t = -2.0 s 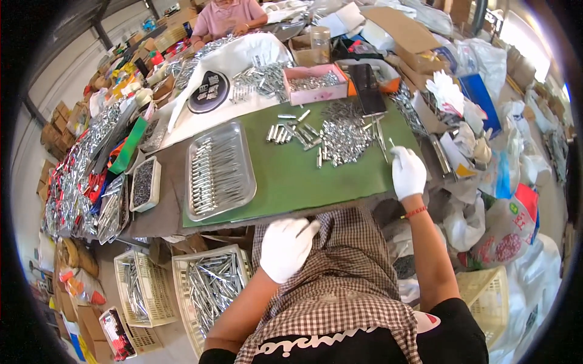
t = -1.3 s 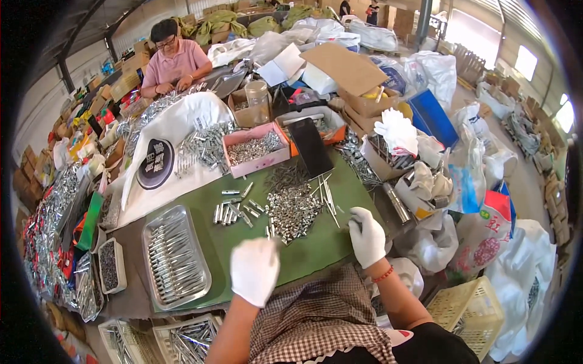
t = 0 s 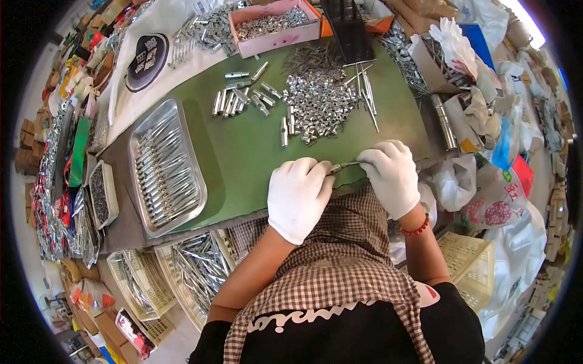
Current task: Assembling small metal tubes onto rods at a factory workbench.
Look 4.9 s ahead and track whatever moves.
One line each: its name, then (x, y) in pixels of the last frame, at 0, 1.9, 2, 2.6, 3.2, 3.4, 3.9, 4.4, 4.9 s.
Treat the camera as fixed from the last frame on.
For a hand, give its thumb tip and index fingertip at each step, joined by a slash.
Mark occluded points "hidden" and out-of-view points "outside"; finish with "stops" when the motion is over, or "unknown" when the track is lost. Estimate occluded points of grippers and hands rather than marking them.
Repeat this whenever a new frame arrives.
thick steel cylinder tool: (444, 122) (444, 122) (444, 122) (444, 122) (442, 119) (395, 161) (431, 116) (443, 124) (443, 124)
thin metal rod: (351, 164) (343, 168) (344, 168) (351, 164) (359, 161) (359, 160) (358, 159) (358, 164) (209, 232)
short metal tube: (333, 169) (334, 171) (335, 171) (330, 173) (336, 171) (336, 170) (335, 171) (262, 219) (203, 255)
left hand: (326, 178)/(329, 169) (328, 178)/(328, 172) (328, 178)/(328, 171) (329, 180)/(325, 173) (330, 178)/(331, 172) (329, 180)/(327, 173) (330, 179)/(329, 171) (340, 174)/(334, 173) (206, 247)/(202, 247)
right hand: (365, 163)/(364, 159) (357, 159)/(346, 153) (354, 162)/(344, 155) (352, 176)/(341, 156) (440, 135)/(446, 111) (396, 179)/(400, 147) (426, 127)/(433, 109) (376, 108)/(386, 100) (391, 92)/(401, 87)

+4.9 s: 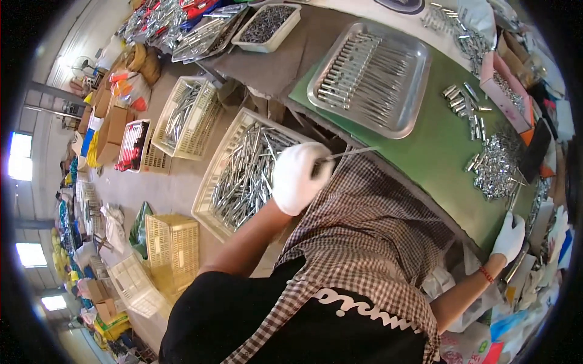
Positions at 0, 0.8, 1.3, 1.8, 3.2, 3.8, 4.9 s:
thick steel cylinder tool: (516, 267) (516, 267) (516, 267) (516, 267) (516, 267) (516, 267) (478, 242)
thin metal rod: (352, 152) (384, 45) hidden hidden hidden hidden hidden
thin metal rod: hidden (511, 202) (526, 211) (494, 228) (484, 229) (477, 221) (484, 225)
left hand: (333, 159)/(329, 155) (360, 37)/(359, 38) (456, 103)/(461, 104) (468, 164)/(469, 158) (456, 217)/(464, 211) stops
right hand: (512, 212)/(516, 217) (506, 217)/(510, 220) (517, 230)/(517, 232) (486, 231)/(490, 225) (505, 209)/(507, 207) (469, 223)/(473, 215) (453, 249)/(486, 229)

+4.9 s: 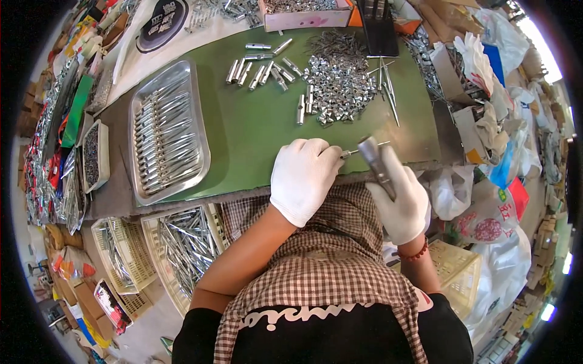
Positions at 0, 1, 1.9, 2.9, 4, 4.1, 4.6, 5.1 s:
thick steel cylinder tool: (377, 167) (449, 130) stops
short metal tube: (345, 155) (333, 155) hidden hidden hidden hidden hidden hidden
thin metal rod: (394, 108) hidden (399, 114) (361, 152) (367, 152) (366, 152) (352, 155) (351, 155)
left hand: (336, 163)/(336, 154) (322, 157)/(319, 152) (281, 118)/(277, 104) (330, 163)/(331, 156) (333, 164)/(335, 158) (332, 164)/(334, 158) (332, 167)/(330, 159) (330, 168)/(328, 160)
right hand: (364, 188)/(375, 146) (405, 110)/(411, 110) (409, 124)/(409, 117) (377, 154)/(375, 149) (387, 101)/(391, 101) (386, 111)/(388, 109) (354, 156)/(348, 150) (353, 154)/(351, 147)

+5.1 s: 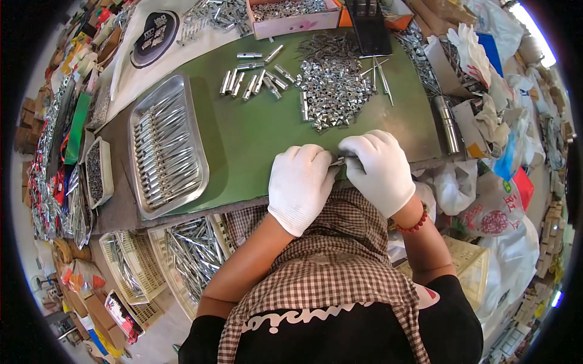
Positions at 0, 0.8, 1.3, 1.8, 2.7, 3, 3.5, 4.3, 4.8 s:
thick steel cylinder tool: (447, 125) (447, 125) (447, 125) (447, 125) (447, 125) (442, 118) (366, 167) (454, 129) (454, 129)
thin metal rod: (347, 159) (351, 158) (353, 158) (358, 150) (358, 141) (358, 139) (363, 142) (360, 141) (360, 154)
thin metal rod: (383, 80) (383, 80) (383, 80) (383, 80) (383, 80) (383, 80) (383, 80) (383, 80) (371, 106)
left hand: (328, 172)/(325, 164) (325, 172)/(324, 163) (329, 171)/(329, 162) (330, 164)/(329, 154) (328, 164)/(329, 154) (328, 163)/(330, 153) (329, 164)/(327, 155) (329, 161)/(331, 150) (334, 161)/(326, 160)
right hand: (350, 157)/(347, 150) (341, 168)/(341, 162) (367, 155)/(357, 144) (374, 168)/(364, 156) (346, 160)/(343, 151) (432, 129)/(440, 106) (361, 188)/(366, 147) (387, 84)/(397, 82) (417, 105)/(416, 96)

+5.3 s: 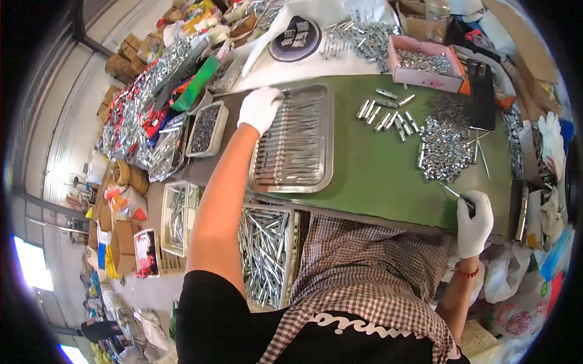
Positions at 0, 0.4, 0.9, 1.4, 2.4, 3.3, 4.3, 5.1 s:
thick steel cylinder tool: (522, 214) (522, 214) (522, 214) (522, 214) (522, 214) (522, 214) hidden (442, 228)
thin metal rod: (455, 193) (457, 195) (473, 205) (464, 207) (443, 210) (449, 211) (451, 209) (450, 201)
short metal tube: (363, 109) (363, 109) hidden hidden (425, 210) (428, 211) (429, 210) (429, 206)
left hand: (282, 99)/(281, 97) (290, 103)/(286, 100) (359, 112)/(359, 107) (418, 204)/(421, 201) (419, 214)/(421, 209) stops
right hand: (464, 202)/(467, 198) (467, 206)/(471, 201) (483, 207)/(489, 189) (476, 203)/(483, 187) (460, 199)/(460, 194) (474, 183)/(473, 178) (502, 206)/(512, 188) (444, 238)/(454, 211)

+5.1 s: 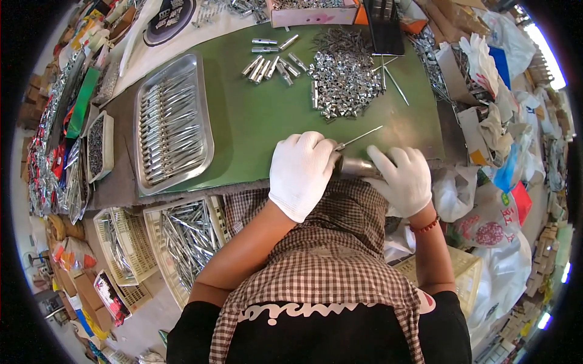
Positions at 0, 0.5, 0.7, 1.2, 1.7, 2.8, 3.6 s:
thick steel cylinder tool: (363, 168) (388, 152) (384, 147) (457, 132) stops
thin metal rod: (363, 136) (361, 137) (353, 139) (365, 137) (341, 137) hidden hidden
thin metal rod: (383, 76) (383, 76) (383, 76) (383, 76) hidden (376, 128) (360, 147)
short metal tube: (251, 66) (251, 66) (251, 66) (251, 66) (251, 66) (251, 66) (338, 146)
left hand: (332, 156)/(331, 149) (334, 157)/(332, 150) (330, 157)/(331, 149) (340, 157)/(340, 146) (305, 142)/(298, 142) (205, 69)/(204, 64) (331, 153)/(336, 144)
right hand: (371, 177)/(373, 145) (374, 171)/(391, 131) (382, 164)/(395, 129) (407, 88)/(399, 74) (404, 81)/(399, 71) (380, 133)/(382, 127) (371, 151)/(369, 144)

